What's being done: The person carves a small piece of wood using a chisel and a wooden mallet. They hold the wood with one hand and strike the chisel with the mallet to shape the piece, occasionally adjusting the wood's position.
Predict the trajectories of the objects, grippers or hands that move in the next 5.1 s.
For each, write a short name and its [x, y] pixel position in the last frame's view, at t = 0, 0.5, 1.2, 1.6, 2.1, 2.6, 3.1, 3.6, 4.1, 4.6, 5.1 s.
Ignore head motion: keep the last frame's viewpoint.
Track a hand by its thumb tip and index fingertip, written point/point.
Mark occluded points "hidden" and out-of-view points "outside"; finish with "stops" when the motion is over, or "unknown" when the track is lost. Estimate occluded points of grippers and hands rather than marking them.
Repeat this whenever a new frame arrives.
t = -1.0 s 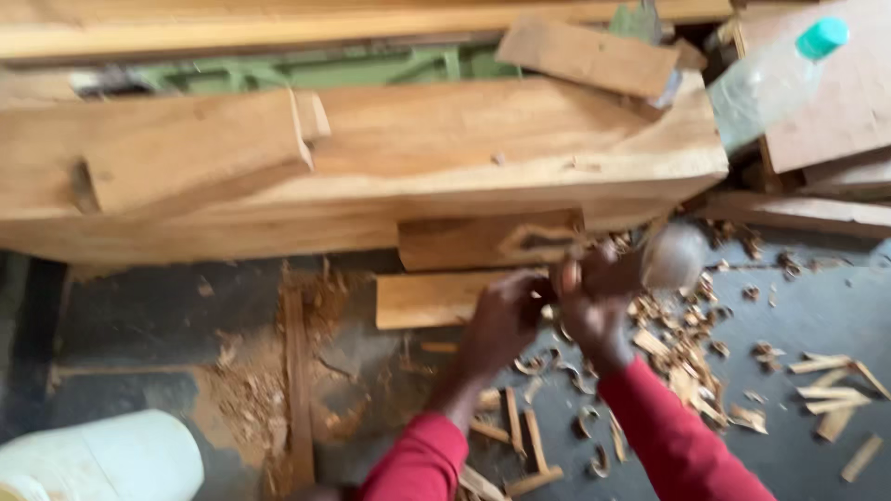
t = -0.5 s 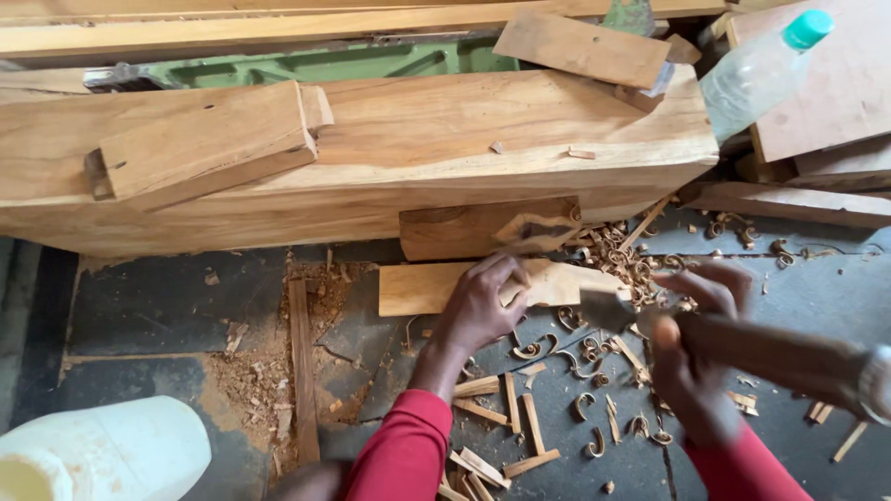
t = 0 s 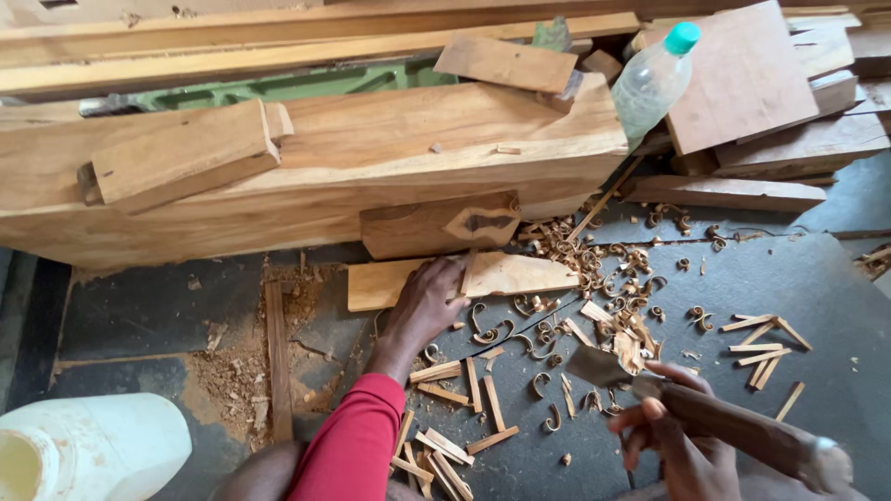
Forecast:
wide chisel with wooden handle: [700, 411] [617, 377] [575, 388] [573, 375] [542, 375] [518, 373] [506, 373] [499, 373] [494, 355] [489, 326] [616, 374]
bunch of short wooden sticks: [452, 424] [452, 424] [452, 424] [452, 424] [452, 424] [452, 424] [452, 424] [452, 424] [452, 424] [452, 424] [434, 430]
left hand: [467, 299]/[465, 255] [458, 291]/[472, 275] [469, 297]/[471, 279] [471, 270]/[462, 260] [474, 272]/[461, 280] [476, 270]/[461, 274] [475, 270]/[461, 275] [482, 317]/[415, 251] [481, 294]/[406, 247] [460, 262]/[398, 234] [454, 452]/[494, 402]
right hand: [654, 407]/[650, 368] [644, 440]/[617, 424] [574, 446]/[592, 384] [572, 435]/[592, 372] [536, 430]/[559, 377] [517, 427]/[533, 367] [503, 429]/[520, 370] [498, 420]/[517, 365] [488, 395]/[514, 343] [486, 358]/[511, 307] [599, 406]/[636, 360]

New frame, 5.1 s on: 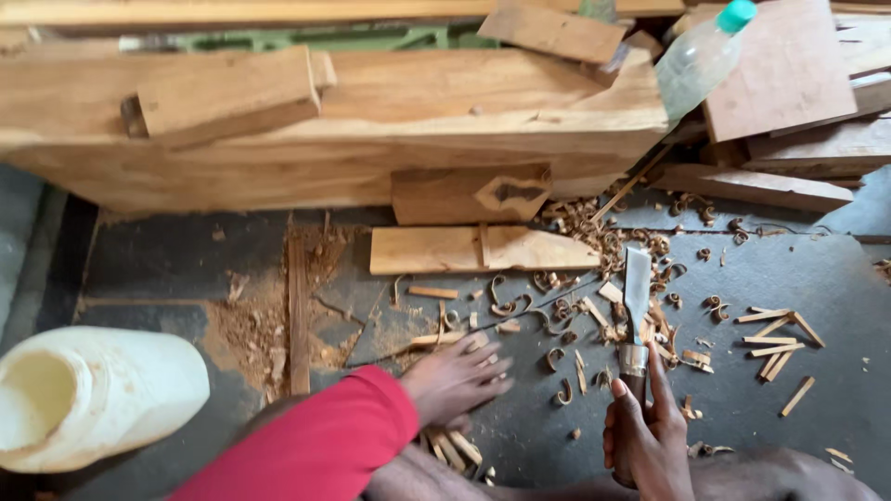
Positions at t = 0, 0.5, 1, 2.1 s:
wide chisel with wooden handle: [633, 356] [632, 352] [624, 352] [532, 316]
bunch of short wooden sticks: [445, 404] [419, 381] [361, 343] [350, 339]
left hand: [468, 423]/[509, 379] [469, 444]/[505, 453] [390, 390]/[393, 388] [481, 268]/[491, 249]
right hand: [615, 385]/[653, 345] [614, 380]/[650, 341] [607, 385]/[645, 342] [521, 364]/[540, 316]

